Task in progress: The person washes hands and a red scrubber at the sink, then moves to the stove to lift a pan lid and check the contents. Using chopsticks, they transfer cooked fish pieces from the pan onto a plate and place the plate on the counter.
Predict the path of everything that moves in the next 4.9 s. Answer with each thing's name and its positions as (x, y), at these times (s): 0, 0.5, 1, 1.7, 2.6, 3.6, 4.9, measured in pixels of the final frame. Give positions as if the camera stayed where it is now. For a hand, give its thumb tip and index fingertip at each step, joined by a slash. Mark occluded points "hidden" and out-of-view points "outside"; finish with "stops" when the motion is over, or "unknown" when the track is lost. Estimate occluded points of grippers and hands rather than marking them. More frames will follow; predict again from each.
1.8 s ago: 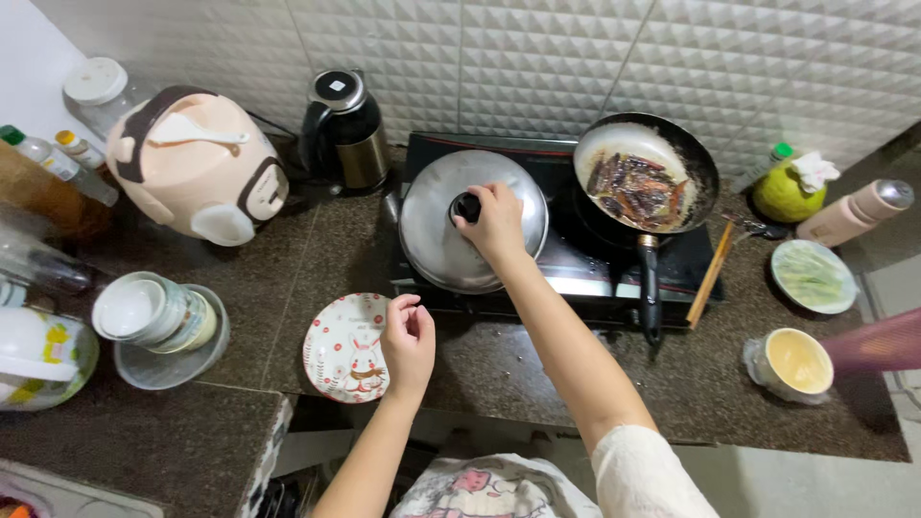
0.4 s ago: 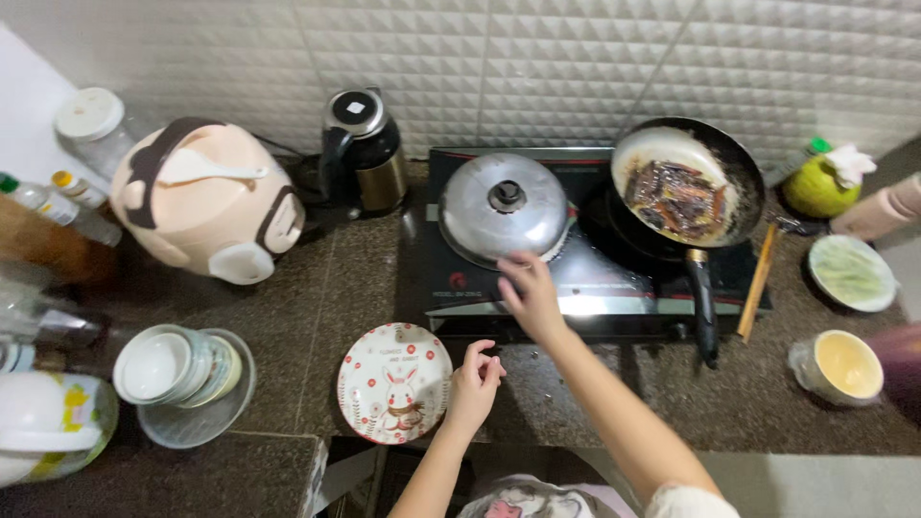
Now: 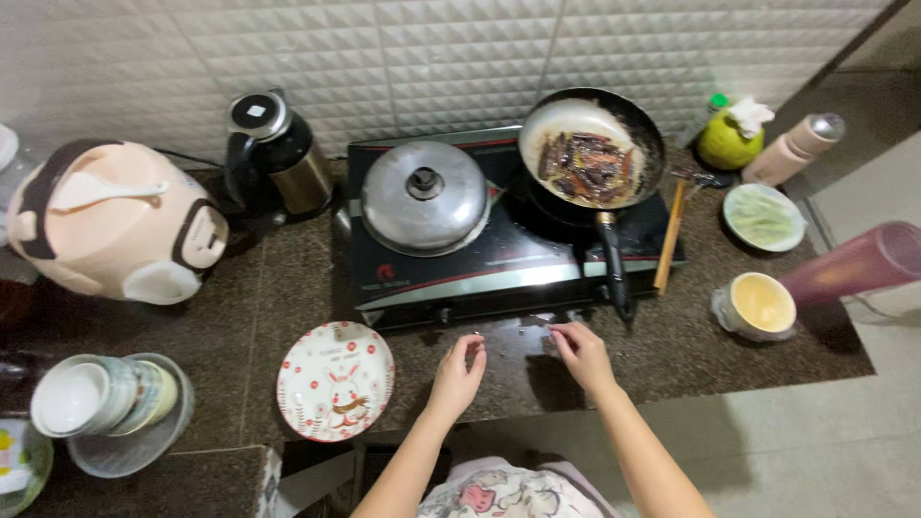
white plate with red rabbit pattern: (335, 380) (335, 380) (335, 380) (330, 364) outside outside (454, 324)
pair of wooden chopsticks: (671, 235) (671, 235) (607, 263) (498, 311) (245, 397) (249, 397) (679, 191)
left hand: (483, 353)/(478, 339) (534, 354)/(527, 339) (448, 403)/(436, 394) (341, 392)/(326, 385) outside outside (403, 350)/(387, 346)
right hand: (556, 334)/(554, 328) (651, 294)/(667, 270) (666, 243)/(665, 238) (561, 300)/(554, 301) (333, 352)/(324, 360) (335, 365)/(324, 362) (678, 195)/(675, 185)

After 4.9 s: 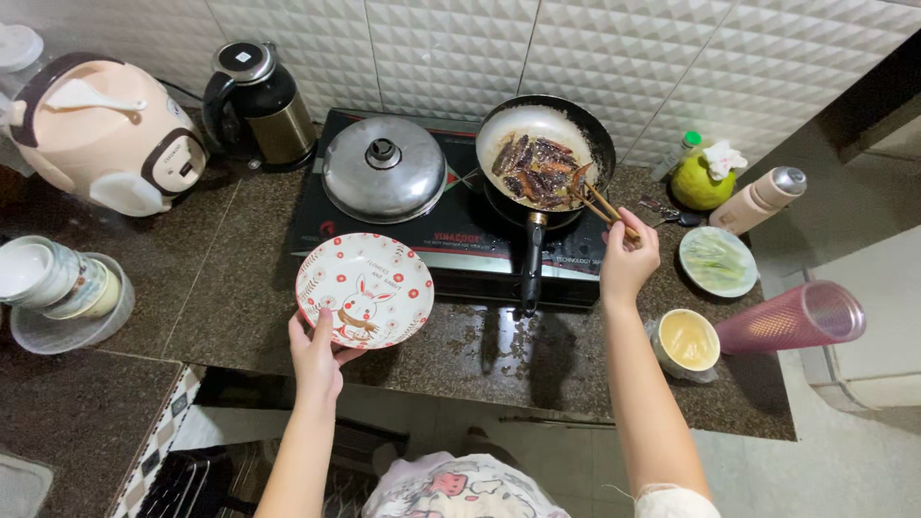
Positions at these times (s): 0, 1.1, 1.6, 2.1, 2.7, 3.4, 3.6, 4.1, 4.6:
white plate with red rabbit pattern: (366, 291) (371, 279) (395, 277) (423, 264) (419, 256) (416, 250) (409, 248) (401, 253) (394, 256)
pair of wooden chopsticks: (612, 214) (587, 224) (561, 230) (482, 296) (479, 299) (594, 219) (585, 210) stops
slender reddish-brown fried fish piece: (578, 180) (570, 188) (549, 174) (450, 242) (435, 257) (442, 256) (436, 253) (429, 259) (421, 262)
left hand: (323, 309)/(315, 304) (332, 293)/(327, 287) (355, 285)/(353, 279) (382, 274)/(384, 270) (377, 273)/(378, 266) (374, 267)/(376, 263) (368, 267)/(368, 264) (358, 272)/(360, 266) (353, 274)/(354, 269)
right hand: (621, 222)/(621, 212) (591, 260)/(587, 247) (579, 302)/(565, 286) (517, 371)/(504, 358) (527, 367)/(527, 357) (630, 224)/(629, 216) (618, 214)/(615, 207) (596, 213)/(595, 208) (610, 207)/(608, 204)

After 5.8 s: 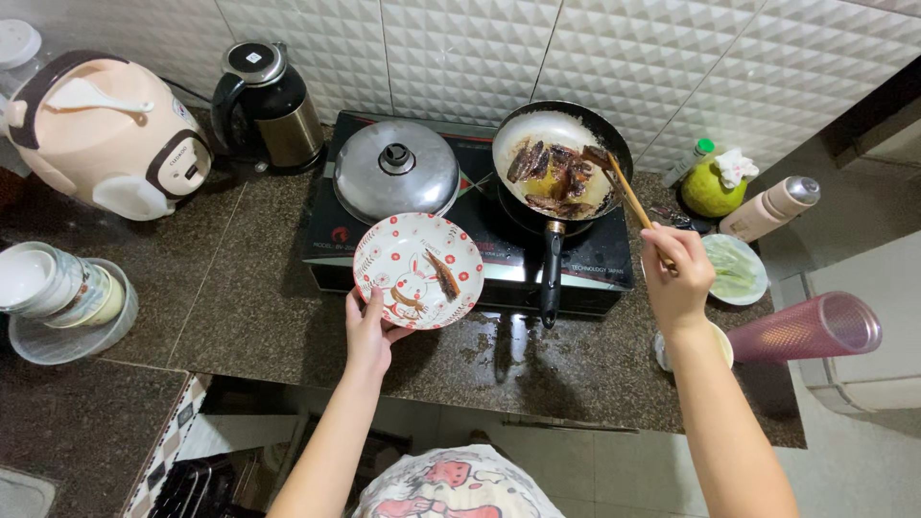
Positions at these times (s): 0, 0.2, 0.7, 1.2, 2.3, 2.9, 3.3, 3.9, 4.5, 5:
white plate with red rabbit pattern: (417, 270) (422, 272) (434, 269) (444, 269) (460, 252) (442, 254) (440, 255) (437, 260) (446, 259) (454, 261)
pair of wooden chopsticks: (639, 211) (644, 215) (649, 227) (647, 229) (546, 274) (610, 218) (619, 208) (614, 209) (643, 206) (641, 211)
slender reddish-brown fried fish piece: (443, 275) (446, 276) (458, 274) (468, 274) (485, 262) (469, 260) (467, 260) (464, 265) (473, 265) (481, 267)
clump of dark fried fish pieces: (597, 157) (604, 156) (610, 167) (606, 168) (460, 238) (441, 241) (439, 244) (433, 247) (442, 246) (449, 248)
short brown fried fish piece: hidden hidden hidden hidden hidden (542, 204) (544, 198) (554, 202) (610, 191) (611, 195)
left hand: (374, 288)/(371, 281) (377, 288)/(376, 281) (389, 284)/(387, 277) (399, 283)/(398, 276) (409, 269)/(410, 262) (396, 273)/(397, 267) (393, 275)/(395, 269) (390, 277)/(392, 271) (399, 279)/(400, 272) (407, 280)/(406, 273)
right hand: (649, 238)/(649, 230) (656, 245)/(657, 236) (659, 258)/(659, 252) (659, 259)/(659, 253) (590, 288)/(584, 282) (642, 218)/(639, 213) (653, 211)/(651, 207) (642, 213)/(639, 207) (650, 215)/(651, 207) (645, 226)/(644, 217)

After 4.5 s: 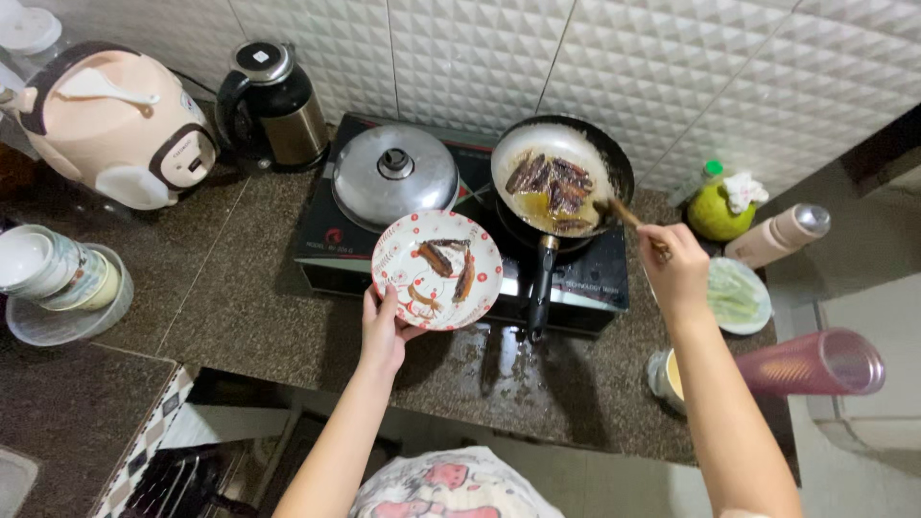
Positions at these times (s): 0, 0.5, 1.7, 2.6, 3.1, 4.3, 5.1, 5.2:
white plate with red rabbit pattern: (437, 270) (445, 272) (466, 253) (432, 246) (429, 247) (446, 252) (460, 249) (456, 248)
pair of wooden chopsticks: (638, 227) (635, 232) (559, 273) (561, 213) (551, 212) (619, 225) (515, 294) (544, 290)
slender reddish-brown fried fish piece: (465, 278) (473, 280) (494, 262) (458, 255) (454, 256) (472, 260) (485, 258) (483, 257)
clump of dark fried fish pieces: (436, 256) (444, 259) (468, 235) (430, 229) (428, 230) (446, 235) (458, 233) (455, 232)
short brown fried fish piece: (604, 210) (606, 214) (469, 249) (429, 254) (427, 255) (443, 258) (458, 258) (455, 257)
long dark fried fish piece: hidden hidden (521, 182) (507, 176) (496, 173) (598, 191) (425, 241) (430, 249)
left hand: (389, 288)/(391, 281) (396, 290)/(397, 283) (417, 267)/(419, 261) (378, 260)/(383, 254) (374, 260)/(381, 254) (394, 261)/(399, 254) (408, 260)/(413, 254) (405, 259)/(410, 253)
right hand: (644, 237)/(645, 229) (639, 248)/(637, 239) (602, 283)/(595, 280) (580, 221)/(579, 214) (569, 219)/(568, 212) (618, 262)/(613, 247) (543, 308)/(537, 301) (567, 303)/(560, 296)

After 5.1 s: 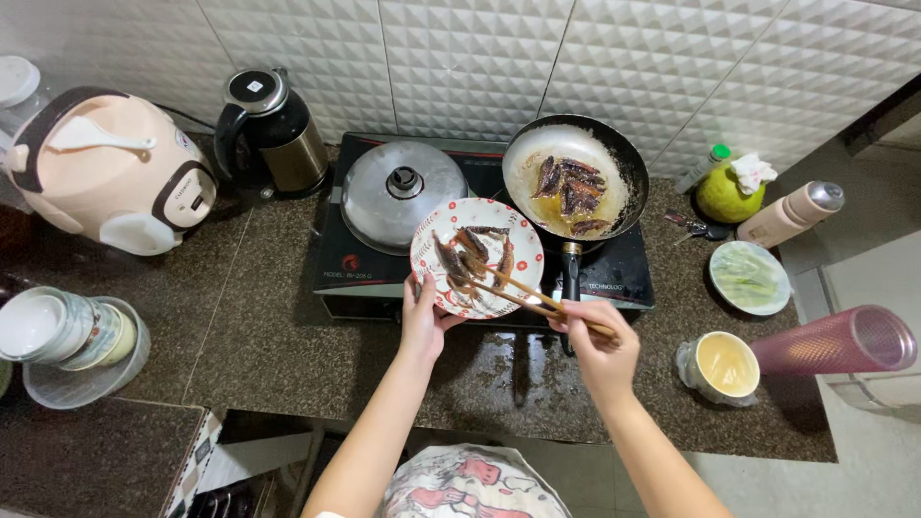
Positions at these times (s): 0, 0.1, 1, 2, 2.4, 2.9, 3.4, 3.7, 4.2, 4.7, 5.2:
white plate with red rabbit pattern: (476, 258) (472, 257) (456, 264) (461, 265) (461, 266) (467, 269) (473, 265) (463, 268) (453, 265) stops
pair of wooden chopsticks: (544, 304) (573, 297) (619, 229) (642, 222) (646, 223) (645, 245) (629, 257) (614, 222) (581, 207) (584, 213) (662, 197)
slender reddish-brown fried fish piece: (504, 265) (501, 264) (483, 268) (490, 270) (490, 272) (495, 274) (499, 275) (489, 276) (478, 273) stops
clump of dark fried fish pieces: (473, 242) (470, 241) (453, 247) (459, 249) (459, 250) (465, 253) (469, 251) (460, 252) (450, 249) stops
short brown fried fish piece: (473, 265) (470, 264) (453, 268) (458, 270) (458, 272) (464, 273) (468, 273) (460, 273) (450, 271) stops
long dark fried fish piece: (452, 263) (448, 262) (431, 266) (438, 268) (436, 270) (442, 272) (447, 272) (438, 271) (428, 267) stops
dark glazed fried fish piece: hidden hidden (563, 198) (617, 200) (616, 194) (566, 203) (488, 242) (478, 243) (468, 240) stops
clump of dark fried fish pieces: hidden hidden hidden hidden hidden hidden (547, 178) (547, 178) (545, 178) (521, 185) (630, 156)
left hand: (425, 274)/(428, 267) (423, 274)/(426, 266) (405, 284)/(408, 275) (412, 286)/(414, 277) (412, 287)/(414, 278) (418, 286)/(421, 279) (421, 286)/(424, 278) (411, 287)/(415, 279) (402, 286)/(404, 276) stops
right hand: (575, 315)/(567, 309) (599, 308)/(591, 302) (649, 243)/(646, 235) (646, 247)/(644, 240) (647, 249)/(646, 241) (668, 255)/(664, 249) (663, 263)/(656, 256) (646, 228)/(645, 216) (593, 215)/(591, 205) (623, 220)/(618, 213) (672, 219)/(671, 214)

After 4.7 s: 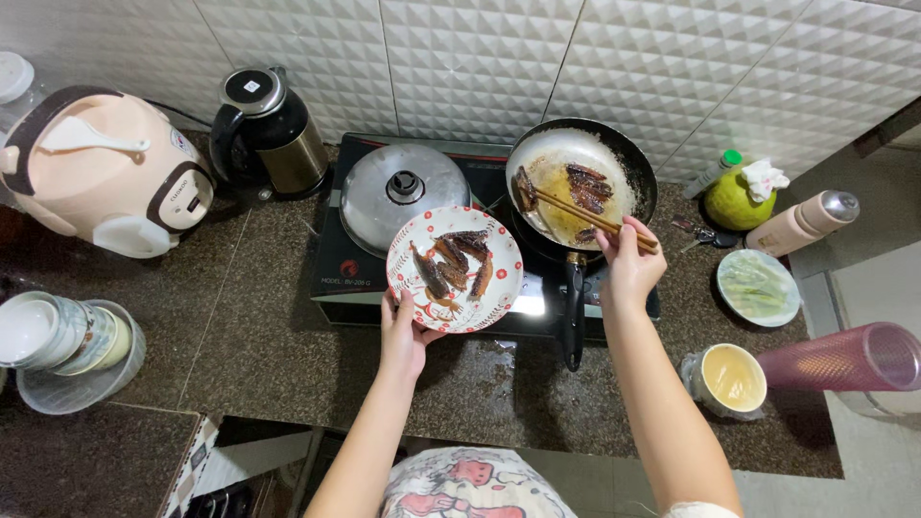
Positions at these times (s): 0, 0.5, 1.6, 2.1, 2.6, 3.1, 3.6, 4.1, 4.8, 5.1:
white plate with red rabbit pattern: (455, 269) (456, 270) (460, 275) (463, 271) (473, 266) (465, 267) (457, 269) (459, 269) (464, 269) (482, 270)
pair of wooden chopsticks: (590, 217) (671, 204) (645, 217) (666, 247) (569, 310) (679, 242) (689, 218) (679, 208) (671, 220) (581, 264)
slender reddish-brown fried fish piece: (481, 278) (482, 279) (486, 283) (490, 280) (500, 274) (494, 275) (487, 276) (489, 277) (493, 276) (509, 280)
clump of dark fried fish pieces: (452, 253) (452, 254) (456, 258) (460, 255) (469, 250) (462, 251) (455, 252) (457, 253) (461, 253) (478, 254)
long dark fried fish piece: (429, 273) (430, 274) (433, 277) (437, 275) (444, 270) (438, 271) (431, 272) (433, 272) (438, 272) (454, 271)
dark glazed fried fish piece: (471, 246) (473, 247) (476, 251) (480, 246) (489, 242) (482, 245) (475, 245) (477, 246) (483, 246) (499, 249)
clump of dark fried fish pieces: (525, 189) (640, 161) (627, 192) (602, 195) (468, 292) (462, 290) (457, 290) (457, 290) (461, 289) (476, 292)
thin dark fried fish piece: (589, 235) (589, 235) (589, 235) (589, 235) (589, 235) (594, 234) (592, 214) (635, 185) (615, 181) (496, 228)
left hand: (402, 291)/(404, 280) (404, 293)/(406, 282) (408, 295)/(413, 286) (411, 291)/(415, 282) (418, 285)/(422, 275) (413, 287)/(416, 277) (407, 289)/(410, 280) (408, 288)/(410, 278) (412, 286)/(415, 278) (425, 281)/(432, 276)
right hand: (630, 225)/(625, 218) (681, 226)/(681, 221) (649, 252)/(644, 241) (685, 271)/(681, 265) (630, 323)/(622, 316) (723, 245)/(719, 232) (736, 211)/(731, 208) (685, 218)/(687, 210) (685, 235)/(687, 228) (614, 274)/(609, 268)

